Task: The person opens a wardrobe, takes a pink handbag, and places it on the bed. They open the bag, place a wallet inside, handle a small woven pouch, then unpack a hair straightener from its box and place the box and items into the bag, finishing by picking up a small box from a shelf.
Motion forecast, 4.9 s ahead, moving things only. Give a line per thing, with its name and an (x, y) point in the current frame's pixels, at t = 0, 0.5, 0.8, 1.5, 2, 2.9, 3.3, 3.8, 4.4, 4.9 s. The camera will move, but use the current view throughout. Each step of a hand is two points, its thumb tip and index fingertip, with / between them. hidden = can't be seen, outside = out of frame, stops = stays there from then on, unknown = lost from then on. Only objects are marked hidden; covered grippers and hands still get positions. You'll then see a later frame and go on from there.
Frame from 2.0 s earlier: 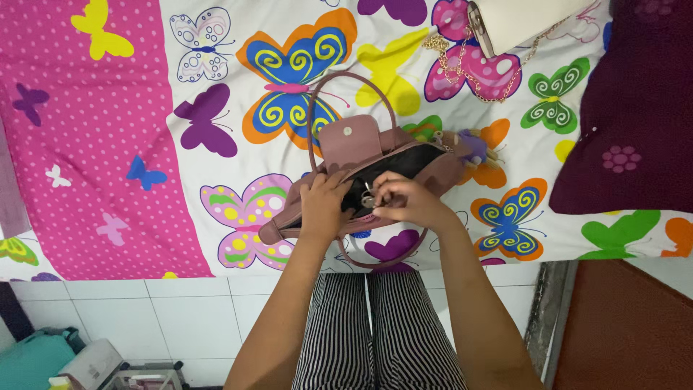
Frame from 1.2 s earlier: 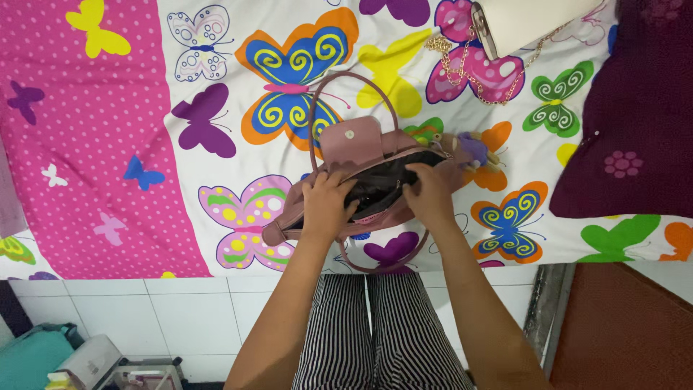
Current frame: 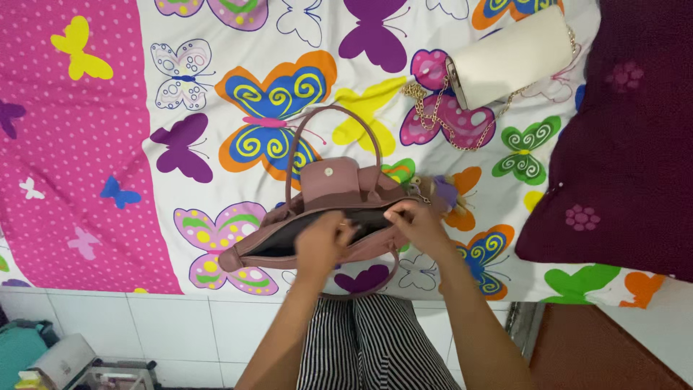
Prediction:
dusty pink handbag: (330, 222) (336, 208) (328, 201) (320, 206) (316, 200) (316, 200) (316, 200) (316, 200) (316, 200) (338, 214)
cream wallet with gold chain: (511, 57) (507, 53) (513, 47) (468, 110) (414, 123) (472, 154) (452, 106) (462, 88) (653, 28) hidden
left hand: (350, 227)/(340, 225) (325, 207)/(312, 205) (342, 214)/(333, 209) (350, 220)/(345, 216) (423, 179)/(400, 143) (395, 154)/(403, 164) (425, 158)/(395, 133) (457, 165)/(414, 138) (463, 178)/(426, 124) (323, 228)/(315, 230)
right hand: (389, 216)/(391, 214) (481, 83)/(472, 95) (482, 92)/(506, 89) (472, 139)/(517, 101) (427, 160)/(432, 155) (515, 193)/(493, 194) (453, 168)/(460, 143) (452, 155)/(450, 139) (579, 96)/(664, 72) (415, 210)/(407, 194)

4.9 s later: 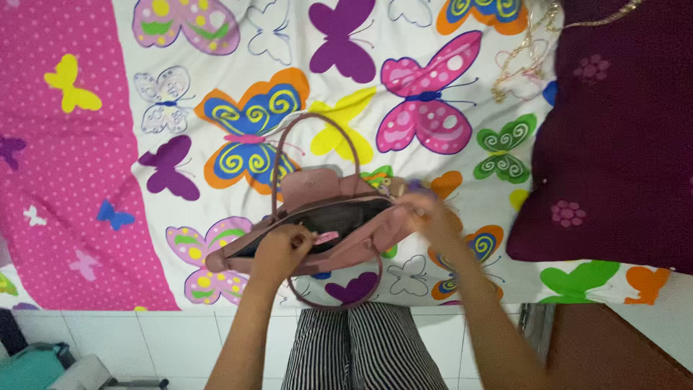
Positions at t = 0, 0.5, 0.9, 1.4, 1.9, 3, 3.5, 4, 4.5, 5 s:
dusty pink handbag: (319, 230) (319, 242) (299, 286) (315, 253) outside hidden hidden hidden hidden hidden
left hand: (313, 240)/(306, 242) (304, 269)/(293, 213) (298, 268)/(289, 249) (309, 247)/(295, 231) (183, 316)/(183, 288) outside outside outside outside outside
right hand: (405, 218)/(397, 202) (379, 259)/(386, 227) (403, 299)/(383, 241) (417, 210)/(431, 194) (216, 291)/(211, 266) outside outside outside outside outside

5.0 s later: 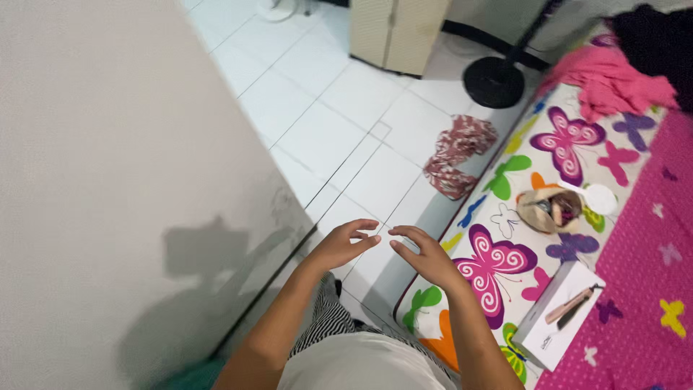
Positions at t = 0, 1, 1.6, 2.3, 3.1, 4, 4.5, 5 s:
cream woven zip pouch: (550, 209) (550, 209) (550, 209) (561, 170) (542, 182) (549, 176) (544, 173) (553, 167)
left hand: (378, 239)/(376, 225) (537, 96)/(534, 95) (575, 130)/(570, 134) (560, 156)/(571, 154) (541, 159)/(538, 159) (536, 171)/(537, 167) (527, 170)/(522, 166) (543, 164)/(550, 140)
right hand: (391, 244)/(389, 234) (548, 148)/(555, 147) (556, 162)/(555, 167) (564, 166)/(572, 167) (534, 174)/(531, 181) (534, 170)/(528, 171) (537, 170)/(532, 167) (551, 177)/(545, 180)

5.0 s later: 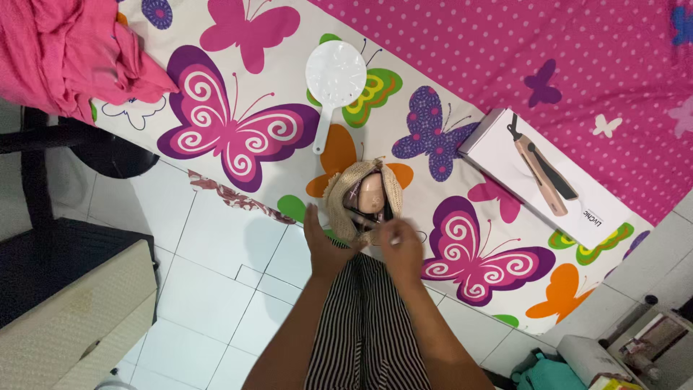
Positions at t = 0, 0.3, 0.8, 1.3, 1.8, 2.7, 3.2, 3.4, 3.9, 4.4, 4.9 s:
cream woven zip pouch: (364, 199) (362, 199) (373, 197) (376, 195) (374, 194) (375, 196) (370, 197) (366, 196) (375, 206) (533, 358) outside
left hand: (359, 240)/(312, 211) (354, 225)/(336, 199) (365, 219)/(342, 205) (359, 223)/(349, 213) (356, 227)/(349, 216) (350, 243)/(355, 233) (355, 241)/(350, 235) (357, 243)/(349, 239) (368, 264)/(357, 263) outside outside
right hand: (386, 228)/(387, 227) (381, 233)/(385, 214) (372, 226)/(373, 219) (365, 215)/(377, 217) (357, 221)/(360, 220) (355, 240)/(363, 244) (358, 245)/(363, 246) (358, 237)/(365, 240) (382, 225)/(385, 224) outside outside

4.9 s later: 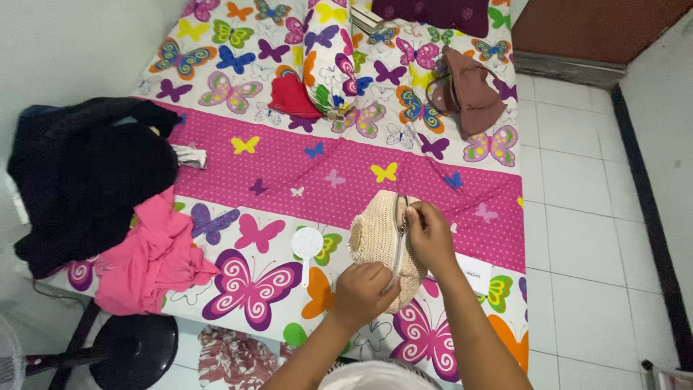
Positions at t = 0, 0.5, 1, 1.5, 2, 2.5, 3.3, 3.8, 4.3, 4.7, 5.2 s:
cream woven zip pouch: (388, 244) (397, 259) (376, 288) (367, 279) (361, 268) (357, 267) (364, 261) (368, 274) (353, 247) (341, 234) (341, 240)
left hand: (397, 280)/(383, 284) (403, 318)/(382, 317) (320, 263)/(367, 255) (314, 266)/(361, 247) (334, 289)/(359, 254) (338, 291)/(353, 250) (351, 290)/(348, 255) (332, 264)/(345, 250) (343, 245)/(328, 242) (339, 234)/(321, 226) (336, 240)/(331, 241)
right hand: (409, 210)/(408, 210) (441, 213)/(400, 214) (398, 227)/(394, 212) (368, 264)/(367, 240) (373, 253)/(382, 219) (376, 249)/(383, 231) (379, 247)/(394, 234) (369, 259)/(387, 214) (349, 245)/(350, 222) (338, 232)/(338, 216) (335, 237)/(334, 221)

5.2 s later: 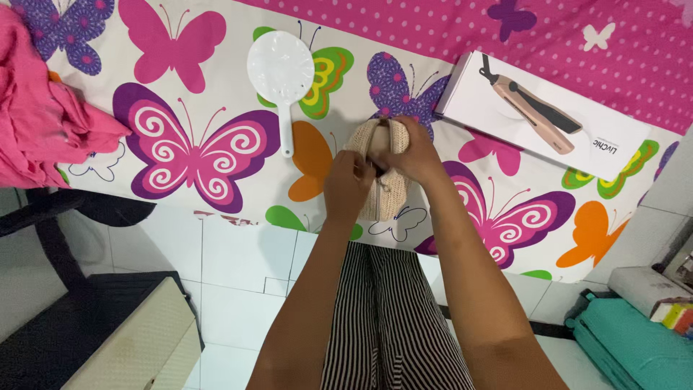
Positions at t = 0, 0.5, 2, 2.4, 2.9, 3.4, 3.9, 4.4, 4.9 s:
cream woven zip pouch: (381, 168) (377, 171) outside outside outside outside outside outside outside
left hand: (370, 166)/(360, 165) (370, 183)/(365, 163) outside outside outside outside outside outside outside
right hand: (373, 156)/(390, 116) (374, 167)/(390, 117) (485, 383)/(489, 373) outside outside outside outside outside outside

